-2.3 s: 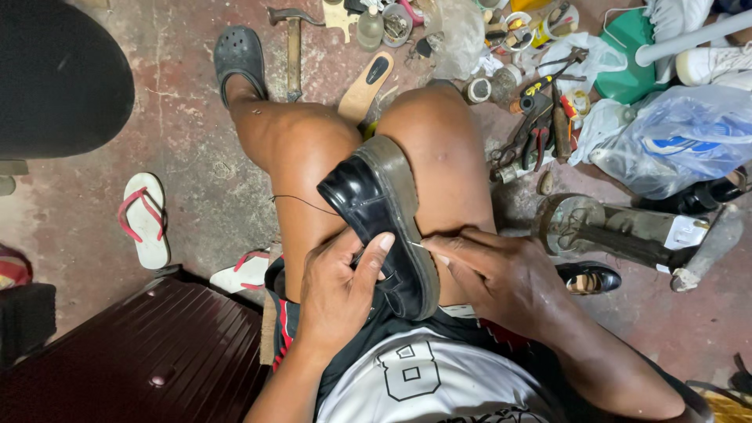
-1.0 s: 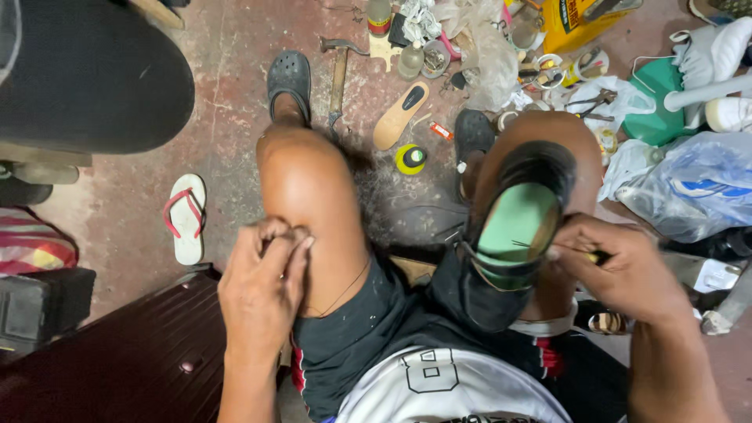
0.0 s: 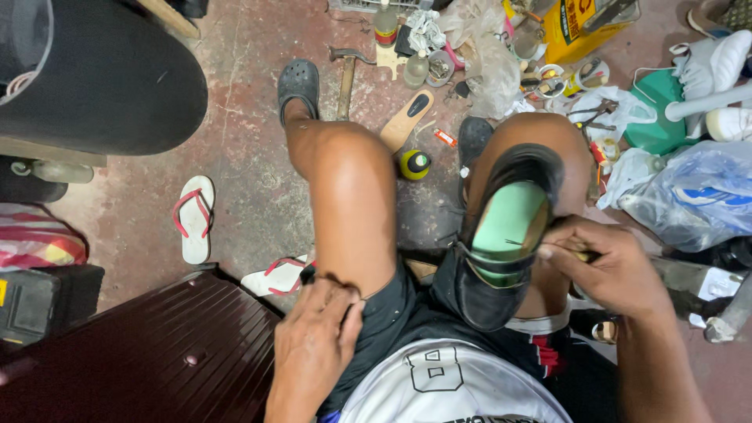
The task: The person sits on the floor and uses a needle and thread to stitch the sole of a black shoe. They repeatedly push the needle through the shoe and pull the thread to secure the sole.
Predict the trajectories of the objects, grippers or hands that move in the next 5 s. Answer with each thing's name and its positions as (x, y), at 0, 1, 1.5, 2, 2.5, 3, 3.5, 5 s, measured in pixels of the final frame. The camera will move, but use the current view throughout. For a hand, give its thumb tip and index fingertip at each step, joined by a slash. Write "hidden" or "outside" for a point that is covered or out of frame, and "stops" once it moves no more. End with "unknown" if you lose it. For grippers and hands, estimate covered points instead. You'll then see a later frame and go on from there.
black leather strap shoe: (509, 235) (543, 245) (533, 250) (446, 251) stops
stitching awl with brass-colored handle: (572, 253) (587, 254) (594, 255) (509, 251) stops
dark stitching thread: (367, 294) (341, 227) (325, 185) (261, 207) (238, 157) (367, 150) (359, 173) (373, 197)
left hand: (358, 307)/(352, 297) (437, 220)/(438, 213) (241, 188)/(231, 136) (145, 214)/(135, 171) (101, 185)/(25, 118) (320, 103)/(335, 101) (226, 119)/(244, 120) (348, 201)/(343, 168)
right hand: (549, 256)/(546, 247) (570, 254)/(569, 244) (566, 257)/(566, 256) (449, 238)/(456, 211) (314, 126)/(313, 128) unknown

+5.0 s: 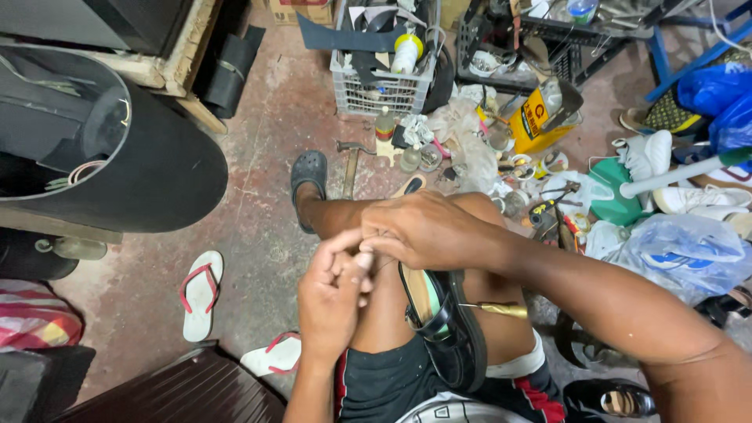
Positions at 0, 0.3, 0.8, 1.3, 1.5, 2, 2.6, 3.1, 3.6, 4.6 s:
black leather strap shoe: (444, 317) (444, 317) (444, 317) (446, 309) (443, 310) (445, 310) (448, 305) (451, 305) (451, 303) (437, 308)
stitching awl with brass-colored handle: (498, 309) (498, 309) (498, 309) (471, 298) (469, 301) (471, 310) (482, 316) (491, 321) (609, 327) outside
dark stitching thread: (382, 261) (380, 265) (384, 250) (389, 267) (386, 270) (385, 271) (503, 294) (399, 267) (500, 299) (498, 339)
left hand: (365, 263)/(359, 238) (361, 279)/(366, 279) (370, 288)/(380, 288) (441, 307)/(437, 301) (437, 312)/(430, 311) (439, 314)/(433, 308) (442, 315)/(439, 308) (456, 304)/(443, 300) (472, 309)/(447, 319) (447, 320)/(437, 326)
right hand: (369, 247)/(377, 240) (386, 249)/(394, 241) (463, 287)/(469, 260) (490, 321)/(482, 306) (492, 341)/(484, 309) (480, 319)/(493, 305) (732, 198)/outside (497, 316)/(496, 297) (704, 227)/(706, 226) outside

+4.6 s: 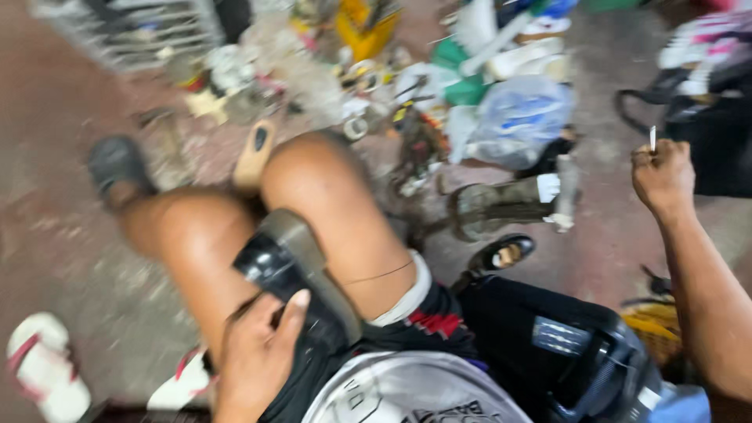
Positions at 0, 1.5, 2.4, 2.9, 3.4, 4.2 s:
black leather strap shoe: (298, 282) (275, 296) (273, 289) hidden hidden (260, 270)
stitching awl with brass-colored handle: (653, 143) (316, 289) (306, 283) hidden hidden (341, 266)
dark stitching thread: (382, 274) (354, 252) hidden hidden hidden (346, 249)
left hand: (297, 304)/(292, 312) (277, 301)/(281, 309) (258, 345)/(253, 346) unknown
right hand: (633, 136)/(643, 149) (339, 295)/(320, 282) (317, 290)/(314, 280) (359, 266)/(366, 258) (346, 287)/(362, 272) (349, 280)/(367, 260)

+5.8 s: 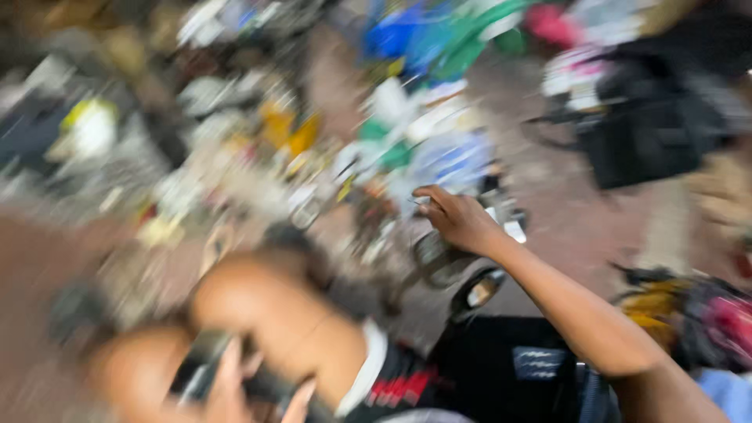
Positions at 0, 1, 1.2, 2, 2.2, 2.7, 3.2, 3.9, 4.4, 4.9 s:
black leather strap shoe: (235, 382) (234, 394) (219, 400) (218, 389) (193, 387) (219, 400) (228, 397) (230, 391) (208, 401) (227, 396)
stitching awl with brass-colored handle: (423, 200) (280, 373) hidden hidden hidden hidden hidden (263, 378) (254, 378) (264, 370)
dark stitching thread: hidden outside (314, 339) (318, 326) (318, 326) (322, 323) outside outside outside outside
left hand: (295, 378)/(229, 332) outside outside (234, 422)/(220, 420) (216, 418)/outside (221, 422)/outside outside (243, 406)/(236, 410) (199, 422)/(194, 413) outside
right hand: (423, 217)/(420, 196) (268, 406)/(253, 348) (314, 407)/(275, 343) (230, 391)/(243, 396) (201, 399)/(219, 397) (250, 370)/(266, 381) (324, 328)/(303, 326) (281, 381)/(260, 371) (251, 386)/(257, 370) (255, 383)/(261, 372)

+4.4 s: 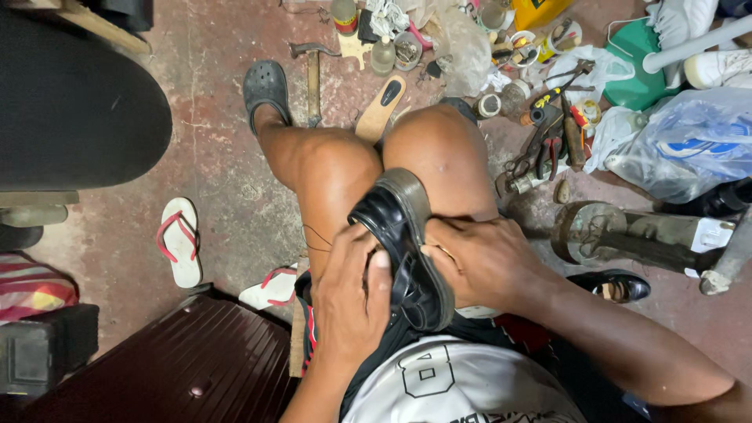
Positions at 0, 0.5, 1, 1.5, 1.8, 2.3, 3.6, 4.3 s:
black leather strap shoe: (404, 247) (405, 248) (402, 245) (405, 248) (407, 246) (419, 233) (399, 209) (415, 259)
stitching awl with brass-colored handle: (432, 248) (446, 248) (430, 246) (456, 235) (457, 241) (460, 250) hidden hidden
dark stitching thread: (315, 239) (372, 258) (486, 220) (473, 234) (465, 243) (448, 244) hidden (468, 240)
left hand: (389, 259)/(385, 248) (351, 250)/(364, 258) (389, 255)/(381, 249) (393, 258)/(392, 249) (401, 267)/(392, 255) (439, 267)/(442, 242) (447, 160)/(378, 104) (378, 268)/(382, 248)
right hand: (428, 253)/(439, 242) (434, 254)/(441, 246) (433, 257)/(439, 245) (446, 246)/(484, 231) (493, 246)/(531, 243) (461, 284)/(464, 246) outside (501, 252)/(488, 207)

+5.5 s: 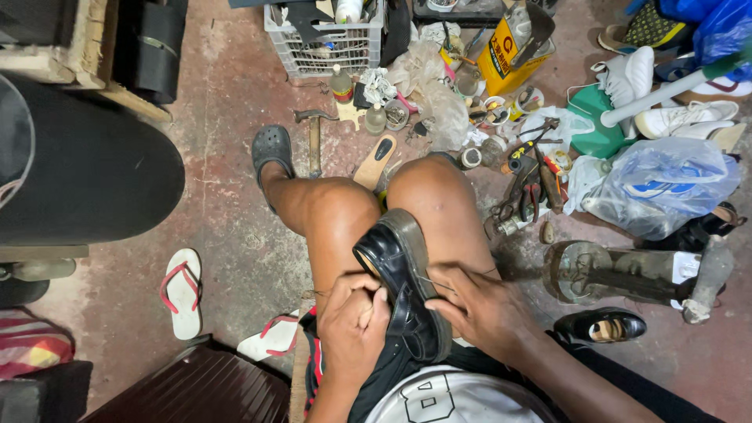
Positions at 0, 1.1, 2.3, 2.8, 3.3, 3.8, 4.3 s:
stitching awl with brass-colored handle: (442, 286) hidden (427, 275) (416, 270) (423, 269) (424, 270) hidden
dark stitching thread: (320, 294) (325, 290) (327, 281) (327, 281) (327, 281) (320, 287) (320, 292)
left hand: (383, 295)/(370, 312) (388, 294)/(382, 300) (391, 279)/(393, 276) (394, 278)/(388, 288) (376, 292)/(372, 276) (363, 279)/(374, 281) (385, 281)/(379, 278)
right hand: (432, 308)/(440, 272) (418, 257)/(431, 276) (439, 287)/(425, 269) (437, 294)/(422, 271) (425, 278)/(428, 269) (426, 280)/(429, 271) (434, 283)/(432, 270)

